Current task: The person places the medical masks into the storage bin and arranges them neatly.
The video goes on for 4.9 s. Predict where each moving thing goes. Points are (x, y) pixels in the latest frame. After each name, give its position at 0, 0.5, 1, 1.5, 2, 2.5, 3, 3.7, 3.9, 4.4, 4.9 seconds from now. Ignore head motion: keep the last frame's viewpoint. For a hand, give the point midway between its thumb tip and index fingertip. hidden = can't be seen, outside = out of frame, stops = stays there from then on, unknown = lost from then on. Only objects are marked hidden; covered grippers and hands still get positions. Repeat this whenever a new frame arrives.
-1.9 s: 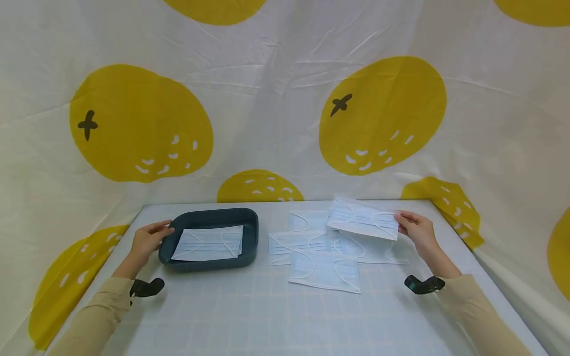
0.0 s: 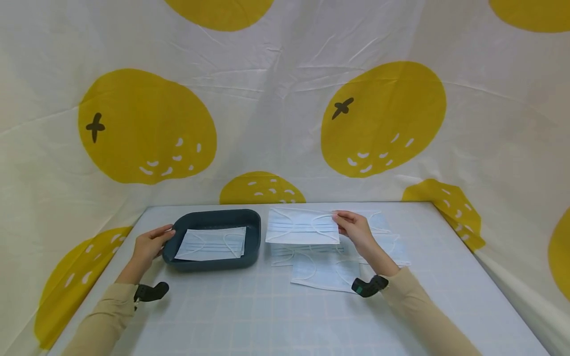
light blue medical mask: (303, 225) (283, 226) (265, 223) (254, 224) (241, 227) (224, 232) (215, 235) (208, 236) (206, 235) (207, 239) (209, 241)
right hand: (334, 216) (314, 216) (297, 213) (284, 213) (270, 212) (252, 216) (243, 218) (234, 218) (232, 218) (228, 223) (230, 225)

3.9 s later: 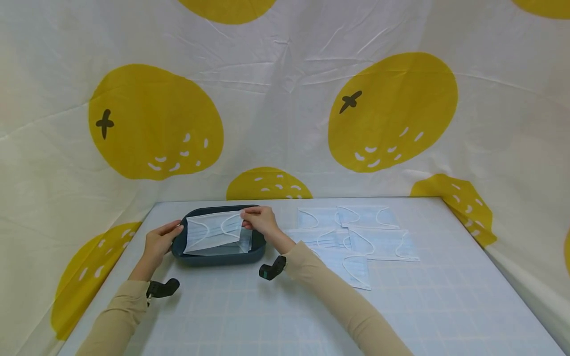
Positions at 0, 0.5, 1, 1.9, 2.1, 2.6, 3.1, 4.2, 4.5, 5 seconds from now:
right hand: (239, 214) (235, 218) (238, 221) (243, 216) (244, 215) (254, 219) (272, 226) (319, 246) (335, 247) (362, 246)

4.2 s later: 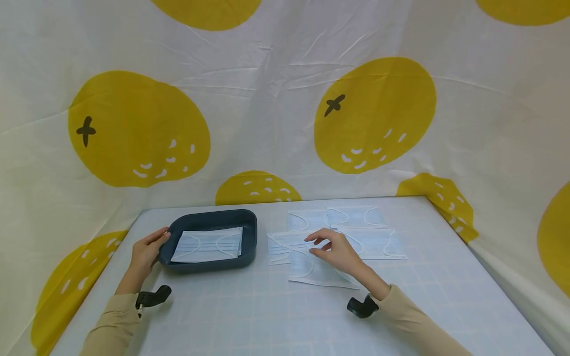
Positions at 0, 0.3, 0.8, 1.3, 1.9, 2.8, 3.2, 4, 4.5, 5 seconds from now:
light blue medical mask: (324, 268) (324, 268) (324, 268) (324, 268) (324, 268) (325, 268) (326, 268) (325, 260) (310, 259) (291, 252)
right hand: (307, 248) (323, 248) (350, 247) (355, 255) (352, 260) (352, 259) (355, 256) (353, 248) (340, 244) (322, 239)

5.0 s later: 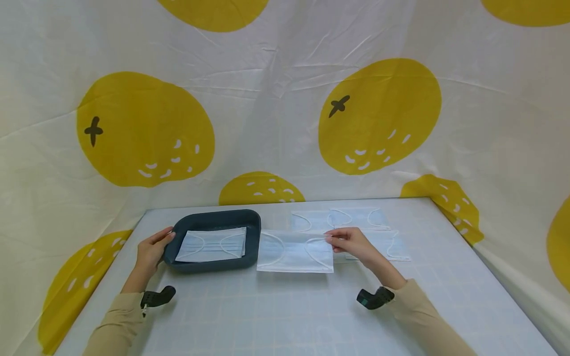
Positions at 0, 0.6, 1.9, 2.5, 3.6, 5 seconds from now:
light blue medical mask: (296, 252) (271, 244) (228, 234) (218, 235) (207, 239) (212, 244)
right hand: (326, 240) (302, 231) (257, 221) (244, 220) (230, 224) (238, 224)

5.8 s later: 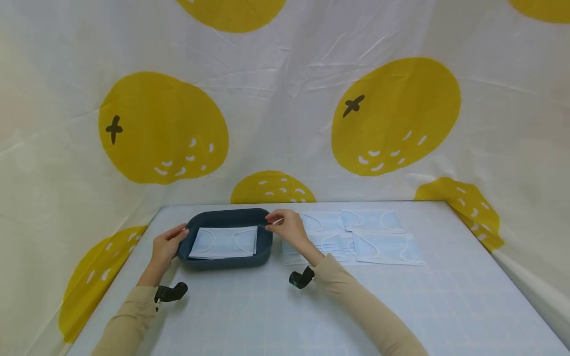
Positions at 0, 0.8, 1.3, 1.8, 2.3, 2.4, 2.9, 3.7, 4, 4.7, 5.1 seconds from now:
light blue medical mask: (317, 244) (317, 244) (317, 244) (317, 244) (317, 244) (317, 244) (317, 244) (311, 237) stops
right hand: (264, 224) (294, 231) (311, 234) (334, 234) (338, 233) (338, 233) (338, 233) (337, 236) (337, 236) (337, 230) (339, 228)

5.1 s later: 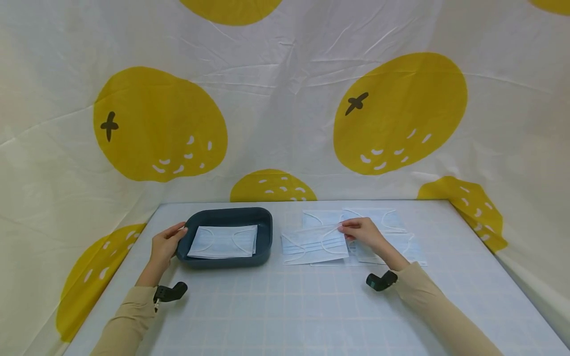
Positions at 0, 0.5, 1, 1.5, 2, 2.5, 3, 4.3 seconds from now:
light blue medical mask: (314, 245) (319, 244) (322, 237) (318, 232) (300, 225) (276, 229) (256, 230) (222, 237)
right hand: (340, 228) (346, 228) (351, 222) (349, 215) (332, 209) (307, 210) (287, 214) (249, 220)

